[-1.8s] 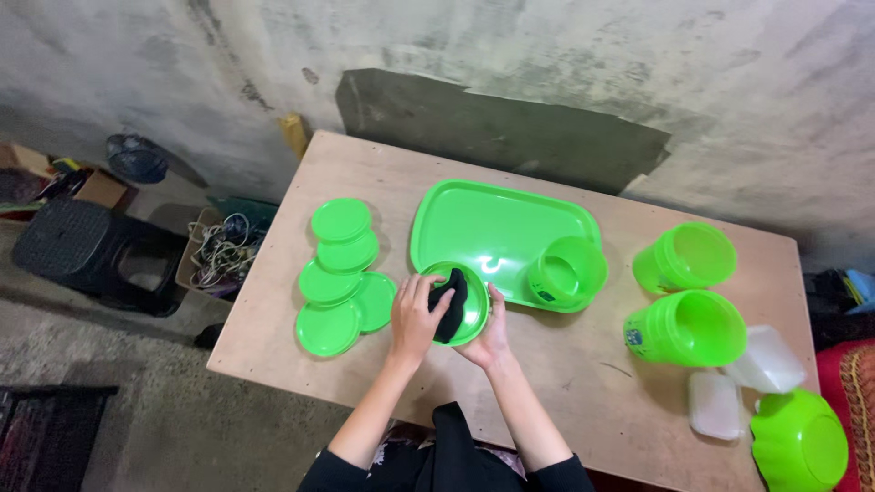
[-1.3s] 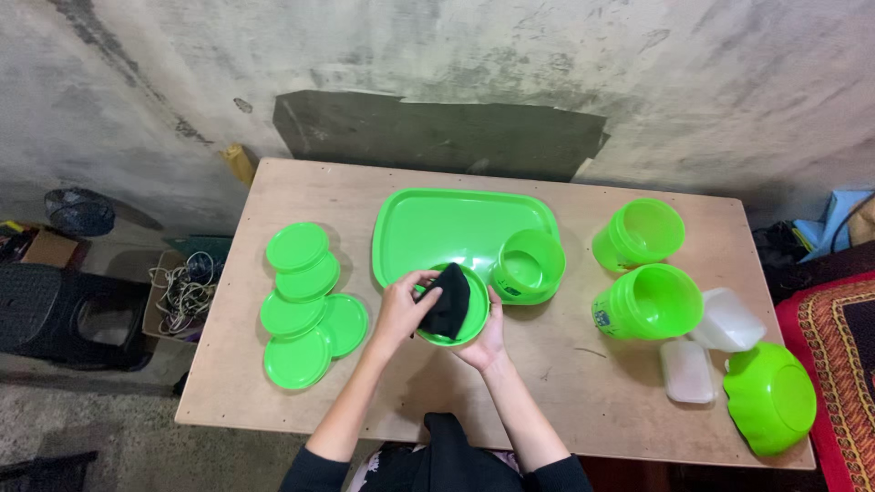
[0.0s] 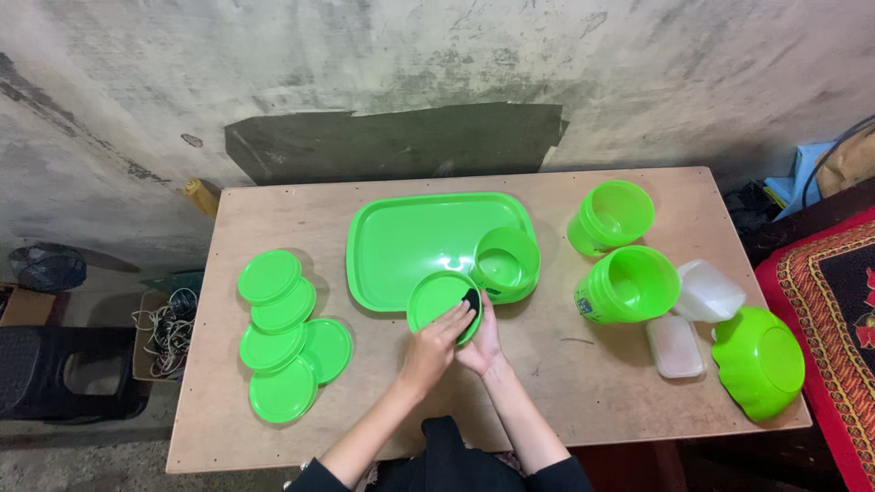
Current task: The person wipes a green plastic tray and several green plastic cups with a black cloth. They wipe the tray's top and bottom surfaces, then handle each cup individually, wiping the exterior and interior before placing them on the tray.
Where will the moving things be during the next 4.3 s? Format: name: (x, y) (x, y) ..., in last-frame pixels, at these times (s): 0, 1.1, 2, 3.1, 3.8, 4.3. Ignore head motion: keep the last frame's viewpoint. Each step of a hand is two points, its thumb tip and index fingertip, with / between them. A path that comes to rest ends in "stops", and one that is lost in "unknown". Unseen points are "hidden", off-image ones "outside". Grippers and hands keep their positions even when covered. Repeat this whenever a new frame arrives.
round green plastic lid: (444, 307) (456, 308) (479, 309) (551, 321) (575, 308) (585, 330)
black cloth: (469, 303) (483, 303) (512, 309) (578, 294) (616, 306) (608, 300)
left hand: (447, 322)/(465, 302) (460, 320)/(473, 307) (493, 333)/(510, 313) (565, 325)/(581, 304) (592, 326)/(614, 309) (599, 333)/(613, 314)
right hand: (484, 292)/(450, 291) (498, 293)/(464, 290) (522, 298)/(490, 292) (590, 304)/(552, 297) (619, 295)/(577, 289) (629, 316)/(594, 307)

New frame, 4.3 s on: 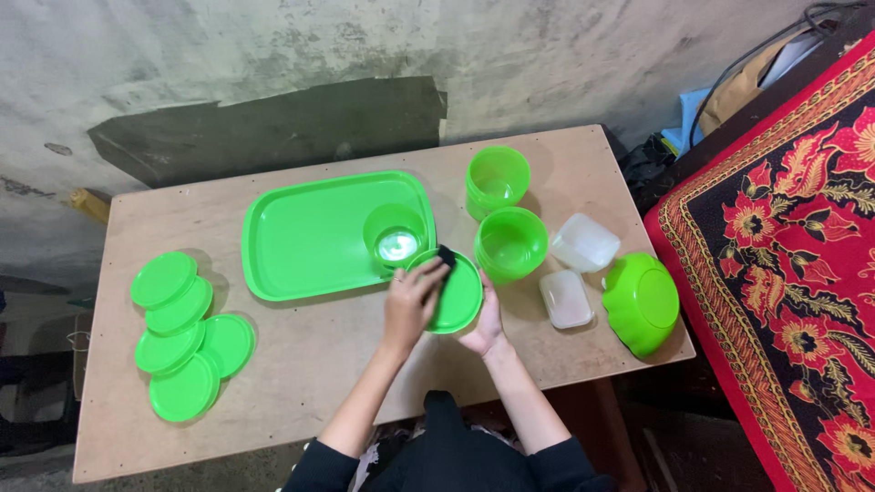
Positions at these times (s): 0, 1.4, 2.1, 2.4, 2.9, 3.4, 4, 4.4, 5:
round green plastic lid: (444, 291) (440, 353) (438, 333) (430, 338) (431, 336) (434, 336) (410, 332) (404, 331) (398, 340)
black cloth: (444, 258) (398, 331) (436, 312) (436, 313) (448, 342) (418, 313) (415, 318) (380, 298) (373, 300)
left hand: (440, 290)/(448, 271) (397, 333)/(408, 321) (428, 352)/(438, 327) (426, 351)/(441, 332) (425, 362)/(441, 342) (414, 348)/(423, 325) (406, 350)/(413, 332) (381, 345)/(386, 314) (372, 338)/(373, 310)
right hand: (483, 273)/(451, 269) (469, 350)/(460, 329) (471, 325)/(444, 315) (469, 325)/(438, 316) (470, 327)/(443, 315) (468, 326)/(441, 314) (449, 320)/(425, 307) (435, 318)/(411, 310) (405, 338)/(399, 326)

